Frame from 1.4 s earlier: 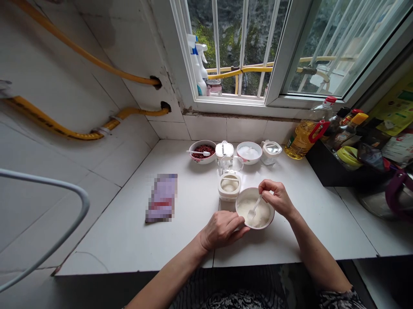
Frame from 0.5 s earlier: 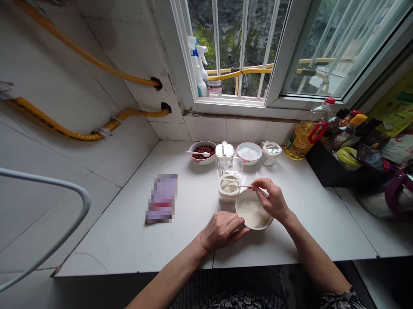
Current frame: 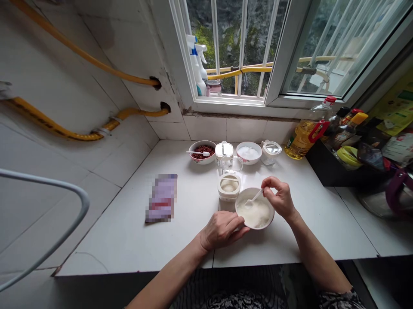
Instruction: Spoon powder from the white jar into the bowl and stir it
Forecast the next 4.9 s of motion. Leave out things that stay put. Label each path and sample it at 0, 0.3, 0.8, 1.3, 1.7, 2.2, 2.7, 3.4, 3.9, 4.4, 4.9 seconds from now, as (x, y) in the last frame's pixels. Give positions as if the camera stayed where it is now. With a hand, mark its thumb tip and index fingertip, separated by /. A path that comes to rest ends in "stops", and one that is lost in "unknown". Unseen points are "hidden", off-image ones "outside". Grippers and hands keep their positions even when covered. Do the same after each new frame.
small white plastic spoon: (255, 198) (252, 204) (254, 196) (243, 181) (249, 185) (251, 203) (253, 195) (243, 185) (249, 203) (254, 197) (255, 200)
right hand: (266, 188)/(262, 190) (260, 194)/(256, 198) (265, 185)/(262, 186) (256, 184)/(256, 183) (263, 184)/(262, 184) (261, 194)/(257, 198) (264, 186)/(263, 186) (257, 187)/(254, 189) (258, 195)/(254, 199) (265, 187)/(262, 188) (265, 189)/(263, 192)

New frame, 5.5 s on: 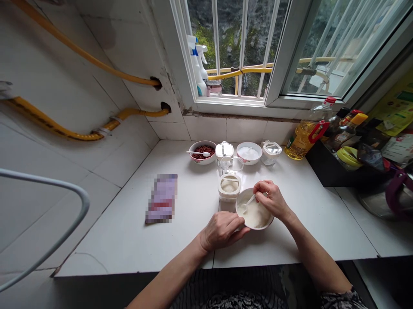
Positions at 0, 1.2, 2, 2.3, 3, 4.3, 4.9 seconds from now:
small white plastic spoon: (250, 201) (253, 197) (240, 188) (251, 188) (255, 200) (255, 196) (252, 199)
right hand: (259, 193)/(256, 197) (265, 189)/(262, 190) (253, 191)/(248, 192) (266, 186)/(264, 186) (266, 190)/(263, 192) stops

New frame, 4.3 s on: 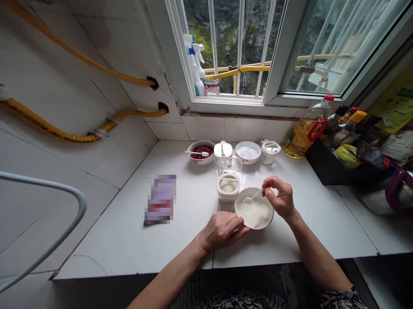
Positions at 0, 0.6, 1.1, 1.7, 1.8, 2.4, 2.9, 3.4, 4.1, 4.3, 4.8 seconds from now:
small white plastic spoon: (254, 196) (252, 198) (250, 184) (244, 183) (248, 184) (255, 203) (256, 196) (245, 180) (257, 198) (252, 209) (256, 200)
right hand: (266, 188)/(262, 190) (263, 188)/(260, 189) (262, 178)/(261, 179) (258, 186)/(256, 186) (263, 184)/(262, 184) (263, 192)/(260, 196) (266, 185)/(264, 186) (258, 182)/(259, 181) (268, 188)/(266, 191) (259, 197)/(257, 202) (266, 187)/(264, 189)

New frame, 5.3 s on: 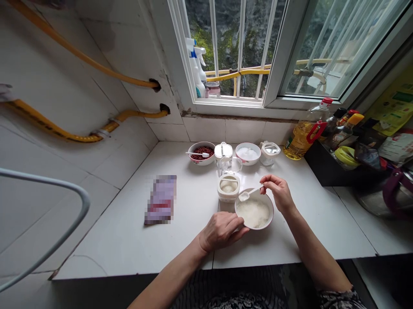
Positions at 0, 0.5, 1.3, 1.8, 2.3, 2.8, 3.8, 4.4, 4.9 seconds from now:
small white plastic spoon: (252, 191) (241, 186) (247, 203) (252, 197) (244, 181) (251, 190) (252, 196) (245, 183) (245, 184)
right hand: (263, 183)/(261, 183) (253, 189)/(250, 190) (257, 195)/(253, 199) (262, 187)/(261, 188) (258, 182)/(258, 181) (265, 185)/(262, 186) (264, 186)/(262, 187) (257, 182)/(257, 182) (260, 184)/(259, 184)

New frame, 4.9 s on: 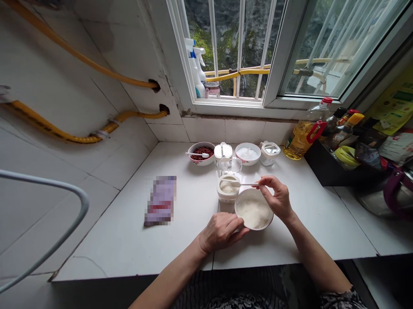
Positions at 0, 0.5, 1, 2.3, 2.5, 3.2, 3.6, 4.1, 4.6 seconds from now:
small white plastic spoon: (245, 185) (250, 197) (248, 204) (243, 185) (247, 181) (259, 211) (258, 210) (259, 202) (252, 188)
right hand: (260, 185)/(259, 185) (263, 189)/(260, 191) (259, 195)/(255, 199) (256, 187)/(249, 187) (263, 181)/(259, 180) (263, 195)/(262, 202) (264, 197)/(261, 203) (266, 189)/(263, 191) (262, 182)/(260, 182)

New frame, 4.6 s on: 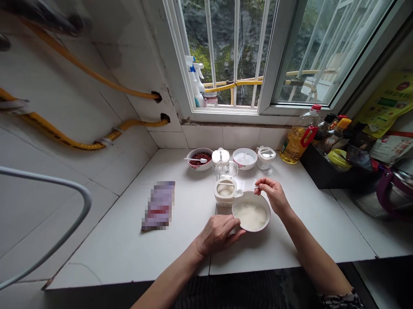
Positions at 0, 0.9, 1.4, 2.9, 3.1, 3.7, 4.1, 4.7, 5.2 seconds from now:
small white plastic spoon: (248, 191) (247, 191) (249, 211) (239, 189) (237, 190) (251, 202) (249, 207) (251, 205) (243, 187)
right hand: (258, 184)/(256, 185) (260, 186)/(258, 187) (255, 200)/(253, 204) (250, 190)/(248, 190) (250, 192)/(245, 193) (261, 192)/(258, 194) (258, 196)/(255, 199) (259, 193)/(257, 195) (255, 185)/(254, 185)

